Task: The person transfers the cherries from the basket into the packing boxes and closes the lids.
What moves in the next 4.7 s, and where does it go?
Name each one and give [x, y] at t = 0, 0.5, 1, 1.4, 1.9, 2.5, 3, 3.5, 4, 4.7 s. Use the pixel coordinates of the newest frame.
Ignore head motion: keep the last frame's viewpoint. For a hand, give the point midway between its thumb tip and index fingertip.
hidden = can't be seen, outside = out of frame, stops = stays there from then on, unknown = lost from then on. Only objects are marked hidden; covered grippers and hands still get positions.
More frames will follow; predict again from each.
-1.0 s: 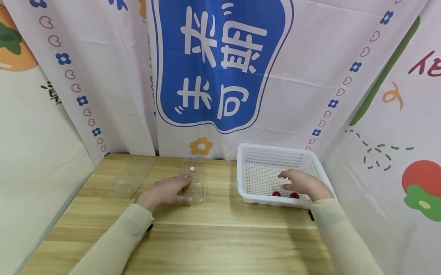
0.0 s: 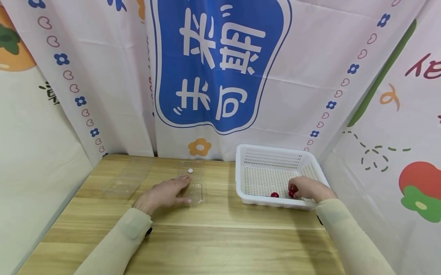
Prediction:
red cherry: [292, 192] [283, 183] [269, 177] [258, 175] [245, 174] [229, 176] [212, 183] [200, 186] [192, 193] [196, 198]
right hand: [286, 195] [277, 187] [262, 180] [251, 177] [238, 176] [221, 178] [204, 185] [191, 188] [183, 192] [190, 184]

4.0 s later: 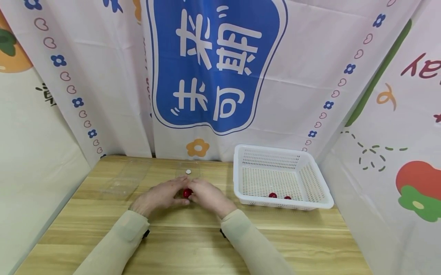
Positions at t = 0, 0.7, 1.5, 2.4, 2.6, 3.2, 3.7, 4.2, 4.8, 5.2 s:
clear plastic clamshell box with white sticker: [188, 185] [189, 186] [188, 186] [188, 187] [188, 187] [198, 189] [204, 190] stops
red cherry: [187, 193] [208, 202] stops
red cherry: [273, 196] [273, 196] [273, 196] [273, 196] [273, 196] [273, 196] [272, 193] [271, 189] [266, 179] [260, 175]
left hand: [186, 191] [185, 190] [184, 190] [184, 191] [184, 190] [193, 192] [200, 194] stops
right hand: [181, 193] [187, 185] [221, 173] [250, 176] [254, 178] [262, 189] [265, 196] [263, 194] [257, 184] [252, 177]

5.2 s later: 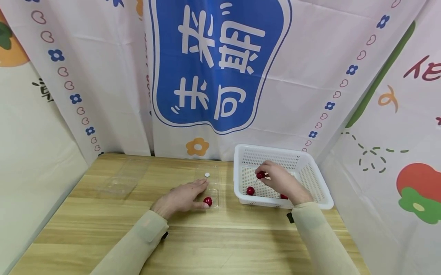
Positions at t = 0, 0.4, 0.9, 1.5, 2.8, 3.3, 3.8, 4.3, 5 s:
red cherry: [260, 175] [253, 171] [245, 170] [231, 173] [212, 186] [211, 189] [213, 194] stops
right hand: [252, 177] [244, 174] [237, 171] [223, 174] [206, 187] [206, 188] [215, 179] [230, 176] [251, 179]

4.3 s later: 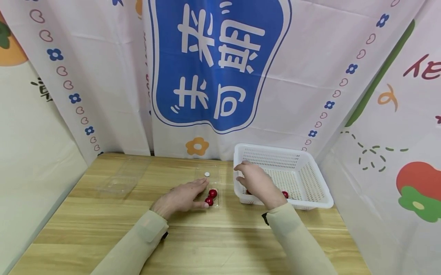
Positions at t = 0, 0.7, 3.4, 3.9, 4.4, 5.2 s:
red cherry: hidden hidden hidden [289, 187] [279, 178] [262, 172]
right hand: [230, 175] [251, 178] [291, 199] [282, 192] [269, 182] [253, 175]

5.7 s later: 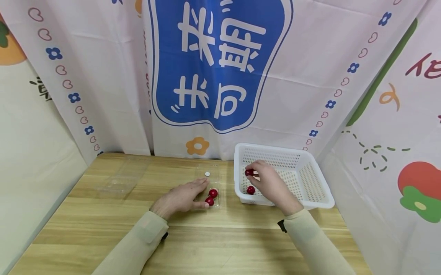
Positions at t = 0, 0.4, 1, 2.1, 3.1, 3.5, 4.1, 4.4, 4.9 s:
red cherry: [249, 173] [238, 174] [224, 179] [207, 192] [203, 199] stops
right hand: [241, 174] [230, 176] [216, 181] [199, 191] [211, 180] [226, 175] [245, 175] [252, 176] [261, 179]

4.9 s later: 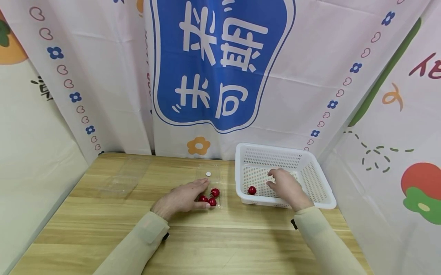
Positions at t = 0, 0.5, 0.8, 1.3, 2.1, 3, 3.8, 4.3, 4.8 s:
red cherry: [284, 194] [284, 194] [283, 193] [281, 191] [273, 183] [259, 175] [248, 175] [239, 172] [227, 173]
right hand: [262, 179] [268, 185] [273, 190] [276, 193] [265, 186] [250, 178] [240, 175] [231, 172] [220, 173]

